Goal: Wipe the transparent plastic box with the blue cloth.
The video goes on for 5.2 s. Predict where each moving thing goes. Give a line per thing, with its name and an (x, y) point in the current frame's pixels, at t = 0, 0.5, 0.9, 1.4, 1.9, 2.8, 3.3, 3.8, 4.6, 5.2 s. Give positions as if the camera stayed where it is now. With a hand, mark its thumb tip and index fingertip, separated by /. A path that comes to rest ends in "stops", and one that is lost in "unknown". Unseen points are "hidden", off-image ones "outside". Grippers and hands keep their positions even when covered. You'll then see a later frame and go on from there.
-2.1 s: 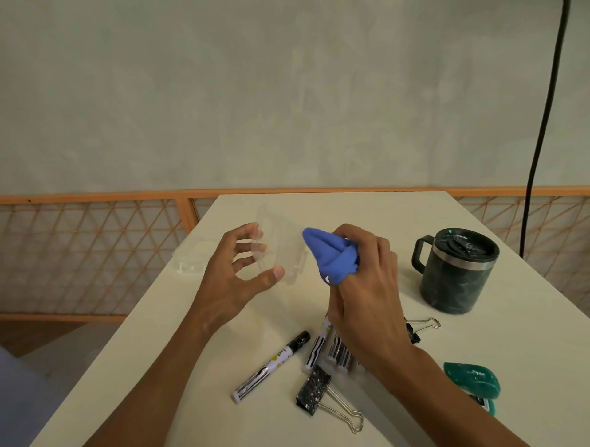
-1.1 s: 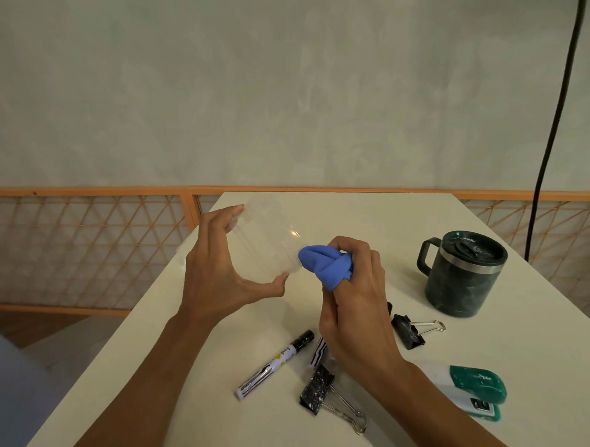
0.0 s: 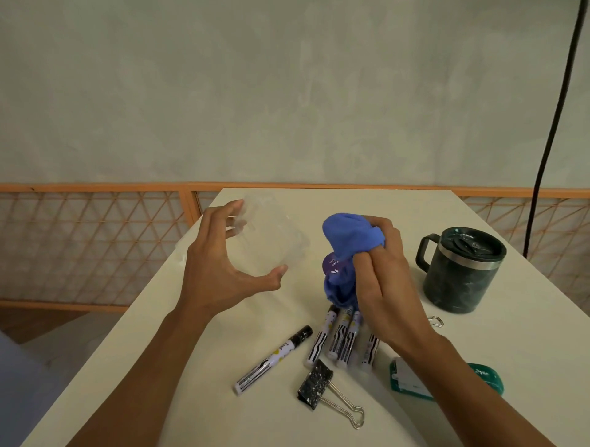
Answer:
transparent plastic box: (269, 234) (275, 239) (283, 243) (285, 254) (281, 246) (282, 234) (281, 242) (297, 249) (303, 256) (288, 247)
blue cloth: (348, 251) (327, 284) (326, 288) (326, 295) (327, 290) (328, 281) (334, 279) (332, 288) stops
left hand: (285, 270)/(243, 202) (292, 276)/(252, 204) (294, 275)/(259, 211) (294, 299)/(276, 217) (295, 290)/(266, 210) (299, 280)/(260, 205) (294, 287)/(265, 209) (298, 298)/(292, 209) (293, 310)/(305, 225) (289, 301)/(280, 202)
right hand: (358, 249)/(338, 244) (324, 258)/(331, 245) (329, 273)/(334, 263) (325, 278)/(324, 263) (324, 274)/(332, 269) (324, 262)/(330, 249) (336, 254)/(342, 244) (328, 270)/(335, 271) (338, 254)/(345, 243) (337, 250)/(336, 232)

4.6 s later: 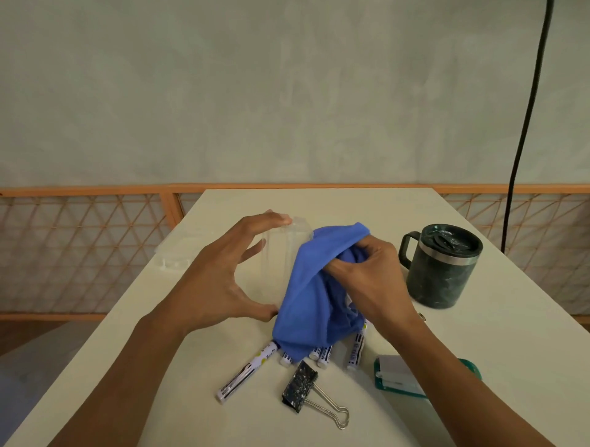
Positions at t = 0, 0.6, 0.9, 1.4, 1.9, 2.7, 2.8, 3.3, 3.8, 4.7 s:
transparent plastic box: (284, 258) (268, 250) (282, 264) (272, 254) (271, 251) (261, 251) (260, 249) (262, 256) (257, 239) (243, 228)
blue cloth: (315, 290) (313, 286) (319, 293) (314, 287) (316, 286) (302, 273) (299, 273) (303, 275) (297, 276) (311, 301)
left hand: (276, 313)/(286, 226) (270, 304)/(259, 203) (282, 317)/(283, 218) (283, 304)/(275, 210) (287, 294)/(274, 209) (267, 296)/(270, 210) (263, 295)/(268, 210) (263, 291)/(280, 217) (271, 289)/(252, 200) (222, 210)/(246, 199)
right hand: (319, 254)/(326, 244) (318, 251)/(317, 232) (304, 254)/(311, 240) (291, 272)/(309, 249) (296, 270)/(313, 245) (320, 268)/(298, 248) (319, 271)/(297, 256) (324, 255)/(315, 263) (320, 279)/(285, 268) (314, 288)/(342, 297)

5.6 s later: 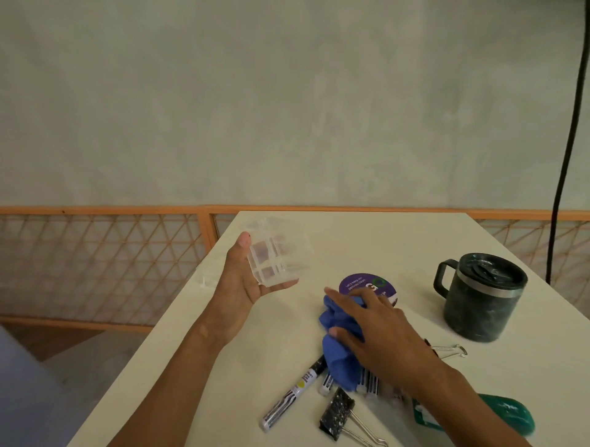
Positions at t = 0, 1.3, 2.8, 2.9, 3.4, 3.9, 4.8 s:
transparent plastic box: (276, 255) (278, 262) (284, 242) (283, 242) (286, 242) (295, 247) (292, 247)
blue cloth: (340, 336) (314, 273) (348, 260) (346, 260) (331, 273) (354, 290) (338, 296)
left hand: (257, 231)/(275, 231) (257, 237)/(287, 234) (255, 230)/(300, 260) (257, 231)/(299, 260) (272, 236)/(296, 247) (285, 239)/(299, 242) (280, 242)/(294, 239)
right hand: (333, 326)/(327, 285) (315, 302)/(299, 259) (358, 288)/(331, 255) (354, 290)/(328, 258) (333, 282)/(312, 260) (329, 279)/(333, 264) (324, 285)/(325, 265)

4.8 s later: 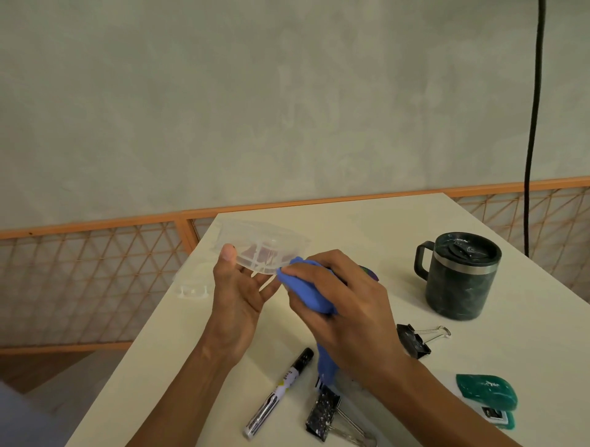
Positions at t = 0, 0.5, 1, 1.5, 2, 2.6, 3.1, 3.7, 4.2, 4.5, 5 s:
transparent plastic box: (262, 247) (259, 245) (259, 244) (264, 250) (262, 247) (289, 265) (289, 266) (301, 279) (301, 279) (303, 282) (307, 283)
blue cloth: (311, 293) (318, 289) (328, 287) (324, 277) (351, 277) (345, 304) (348, 271) (310, 254) (308, 261) (306, 260) (315, 262)
left hand: (243, 244)/(267, 238) (239, 242)/(266, 234) (242, 241)/(261, 230) (250, 246)/(265, 236) (287, 274)/(238, 214) (314, 310)/(269, 219) (303, 314)/(262, 221) (310, 328)/(285, 240) (315, 325)/(283, 234) (320, 329)/(290, 237) (326, 331)/(294, 238)
right hand: (296, 283)/(295, 263) (311, 282)/(304, 265) (318, 280)/(309, 258) (319, 280)/(310, 259) (342, 250)/(341, 227) (324, 274)/(323, 259) (330, 262)/(337, 231) (302, 278)/(284, 253) (313, 280)/(299, 261) (314, 272)/(297, 250) (306, 262)/(307, 250)

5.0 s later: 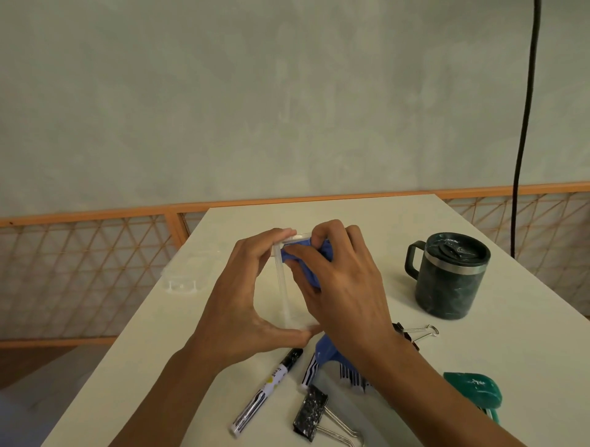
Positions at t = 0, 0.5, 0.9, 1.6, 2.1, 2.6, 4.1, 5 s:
transparent plastic box: (299, 279) (290, 273) (292, 276) (287, 271) (274, 266) (275, 257) (270, 258) (280, 244)
blue cloth: (308, 259) (293, 284) (307, 281) (315, 255) (307, 254) (292, 274) (309, 271) (343, 273)
left hand: (317, 329)/(287, 234) (297, 321)/(274, 232) (298, 325)/(278, 235) (299, 315)/(279, 231) (292, 305)/(266, 223) (286, 297)/(260, 226) (290, 307)/(252, 217) (248, 260)/(255, 259)
right hand: (298, 258)/(299, 247) (319, 308)/(277, 303) (317, 303)/(303, 305) (337, 303)/(309, 265) (344, 296)/(303, 252) (319, 310)/(274, 288) (327, 297)/(287, 274) (349, 238)/(351, 208)

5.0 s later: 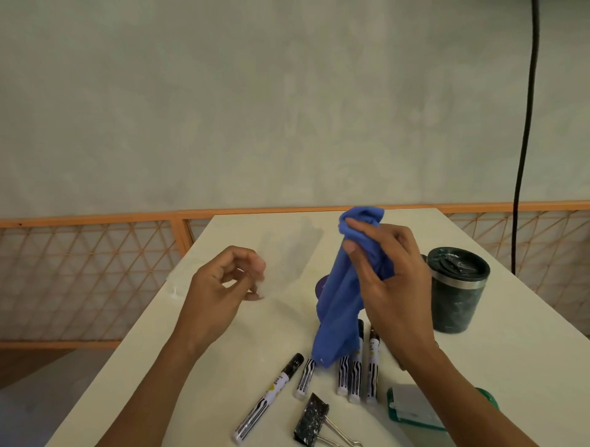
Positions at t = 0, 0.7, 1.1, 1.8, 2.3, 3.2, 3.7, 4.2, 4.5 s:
transparent plastic box: (286, 253) (294, 263) (306, 257) (289, 257) (295, 266) (285, 263) (290, 263) (302, 258) (311, 264)
blue cloth: (347, 284) (300, 288) (348, 283) (334, 284) (344, 294) (335, 293) (350, 291) (352, 295) (357, 291)
left hand: (254, 269)/(261, 267) (259, 257)/(270, 275) (283, 272)/(282, 273) (255, 270)/(263, 266) (255, 273)/(272, 271) (257, 267)/(267, 268) (276, 268)/(277, 270) (292, 274)/(253, 226) (286, 289)/(274, 246)
right hand: (353, 250)/(355, 221) (319, 306)/(290, 288) (356, 255)/(357, 224) (340, 278)/(318, 262) (356, 279)/(324, 271) (338, 284)/(322, 266) (346, 275)/(338, 242) (356, 266)/(339, 252) (362, 257)/(352, 243)

